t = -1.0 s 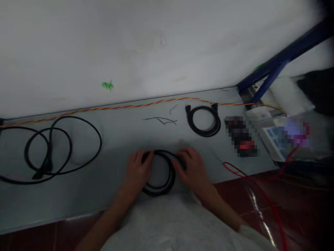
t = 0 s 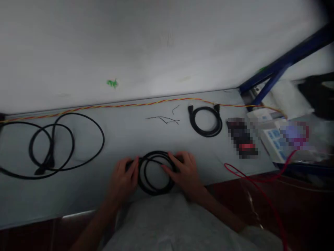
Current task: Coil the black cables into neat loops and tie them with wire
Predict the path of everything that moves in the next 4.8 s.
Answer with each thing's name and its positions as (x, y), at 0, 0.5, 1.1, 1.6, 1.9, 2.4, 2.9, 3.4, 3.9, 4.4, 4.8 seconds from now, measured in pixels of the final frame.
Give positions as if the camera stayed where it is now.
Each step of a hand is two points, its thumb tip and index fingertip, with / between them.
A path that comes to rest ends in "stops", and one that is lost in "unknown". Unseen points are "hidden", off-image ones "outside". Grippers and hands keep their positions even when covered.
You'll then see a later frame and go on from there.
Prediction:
black HDMI cable: (157, 172) (157, 172) (158, 167) (143, 159) (140, 149) (144, 155) (146, 156) (149, 158) (149, 159) (152, 157) (153, 159)
left hand: (136, 167)/(140, 157) (146, 165)/(146, 151) (146, 186)/(148, 173) (135, 174)/(142, 172) (144, 170)/(149, 168) (160, 170)/(162, 166) (143, 176)/(141, 166) (142, 170)/(142, 167) (142, 158)/(141, 141) (138, 154)/(143, 139) (140, 157)/(147, 140)
right hand: (164, 165)/(167, 154) (167, 161)/(165, 158) (164, 152)/(163, 152) (131, 146)/(131, 146) (125, 148)/(122, 145) (166, 166)/(156, 162) (163, 167)/(156, 161) (160, 167)/(158, 164) (163, 165)/(158, 157) (174, 164)/(169, 154) (173, 163)/(172, 150)

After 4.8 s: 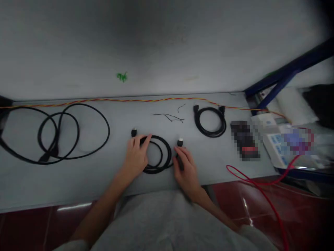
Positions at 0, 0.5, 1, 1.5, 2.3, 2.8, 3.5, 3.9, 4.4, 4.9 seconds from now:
black HDMI cable: (156, 154) (157, 160) (161, 171) (161, 169) (160, 170) (159, 170) (160, 161) (160, 161) (159, 161) (163, 161)
left hand: (143, 152)/(152, 135) (148, 156)/(160, 141) (150, 160)/(159, 150) (148, 157)/(150, 149) (148, 164)/(153, 150) (146, 171)/(154, 163) (145, 182)/(154, 174) (155, 171)/(153, 170) (173, 180)/(177, 161) (172, 178)/(177, 161)
right hand: (176, 159)/(176, 147) (168, 149)/(169, 137) (174, 163)/(167, 150) (174, 162)/(169, 151) (176, 159)/(168, 151) (171, 170)/(165, 160) (168, 180)/(162, 178) (175, 179)/(163, 177) (175, 178)/(165, 175) (193, 175)/(183, 174)

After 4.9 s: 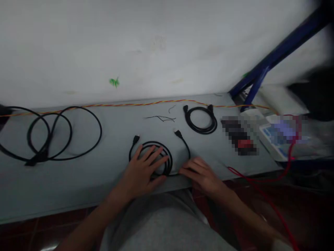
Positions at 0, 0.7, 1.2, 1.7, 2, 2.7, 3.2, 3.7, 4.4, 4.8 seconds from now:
black HDMI cable: (155, 160) (153, 162) (151, 162) (154, 162) (153, 163) (149, 166) (149, 160) (151, 161) (154, 163) (154, 163)
left hand: (165, 177)/(169, 158) (147, 172)/(158, 152) (143, 176)/(156, 163) (151, 171)/(159, 153) (148, 167)/(156, 153) (129, 180)/(129, 173) (135, 162)/(133, 150) (140, 162)/(141, 146) (142, 165)/(144, 150) (142, 164)/(144, 150)
right hand: (188, 173)/(178, 172) (174, 155)/(171, 147) (158, 147)/(154, 141) (174, 156)/(167, 146) (162, 158)/(163, 146) (162, 156)/(161, 146) (163, 158)/(161, 144) (164, 168)/(162, 154) (171, 152)/(166, 144) (170, 150)/(166, 145)

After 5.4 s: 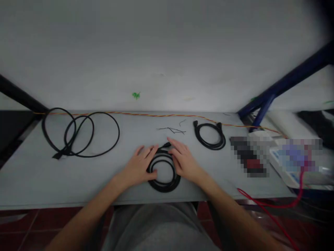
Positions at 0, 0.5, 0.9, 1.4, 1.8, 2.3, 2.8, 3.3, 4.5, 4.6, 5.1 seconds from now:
black HDMI cable: (163, 171) (164, 169) (164, 170) (165, 169) (167, 171) (168, 171) (168, 168) (167, 169) (166, 158) (165, 156) (153, 154)
left hand: (155, 171)/(159, 148) (160, 171)/(162, 151) (158, 170)/(156, 150) (164, 191)/(162, 155) (164, 190)/(161, 155) (162, 192)/(164, 166) (162, 182)/(165, 168) (163, 178)/(165, 157) (148, 164)/(160, 164) (153, 164)/(161, 162) (162, 169)/(164, 166)
right hand: (176, 158)/(167, 155) (171, 158)/(164, 151) (174, 160)/(168, 154) (173, 159)/(169, 152) (178, 183)/(176, 155) (178, 184)/(179, 159) (178, 183)/(180, 162) (180, 178)/(176, 162) (166, 146)/(159, 146) (164, 144)/(156, 146) (163, 153)/(157, 149)

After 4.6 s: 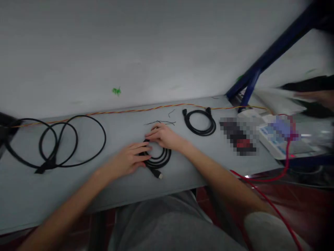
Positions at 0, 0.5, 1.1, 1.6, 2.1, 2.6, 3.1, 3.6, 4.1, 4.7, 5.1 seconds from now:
black HDMI cable: (156, 152) (143, 152) (148, 156) (147, 157) (148, 156) (150, 153) (150, 154) (150, 153) (152, 154) stops
left hand: (145, 163)/(153, 159) (155, 166)/(156, 162) (147, 173)/(147, 163) (142, 173)/(143, 165) (138, 164)/(139, 157) (142, 151)/(141, 138) (141, 151)/(141, 141) (151, 149)/(160, 138) (148, 148)/(159, 141) stops
right hand: (154, 140)/(146, 143) (153, 150)/(146, 147) (170, 169)/(154, 164) (159, 173)/(151, 165) (156, 163)/(153, 158) (158, 163)/(154, 160) (159, 161)/(154, 157) (159, 160)/(154, 159) (165, 156)/(166, 145) (164, 159)/(163, 147) (159, 159)/(157, 149)

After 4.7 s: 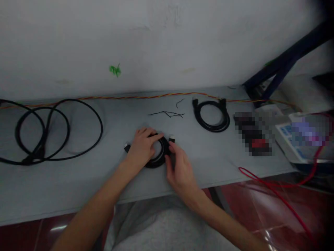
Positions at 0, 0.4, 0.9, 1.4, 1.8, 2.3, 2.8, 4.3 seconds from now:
left hand: (149, 143)/(163, 134) (149, 141)/(162, 135) (148, 141)/(161, 135) (151, 135)/(159, 134) (138, 156)/(134, 146) (146, 167)/(140, 152) (157, 142)/(161, 132) (156, 143)/(173, 140)
right hand: (169, 157)/(168, 142) (164, 157)/(162, 144) (167, 164)/(154, 163) (160, 166)/(151, 165) (159, 166)/(151, 164) (161, 167)/(152, 165) (159, 167)/(153, 166) (170, 154)/(171, 136)

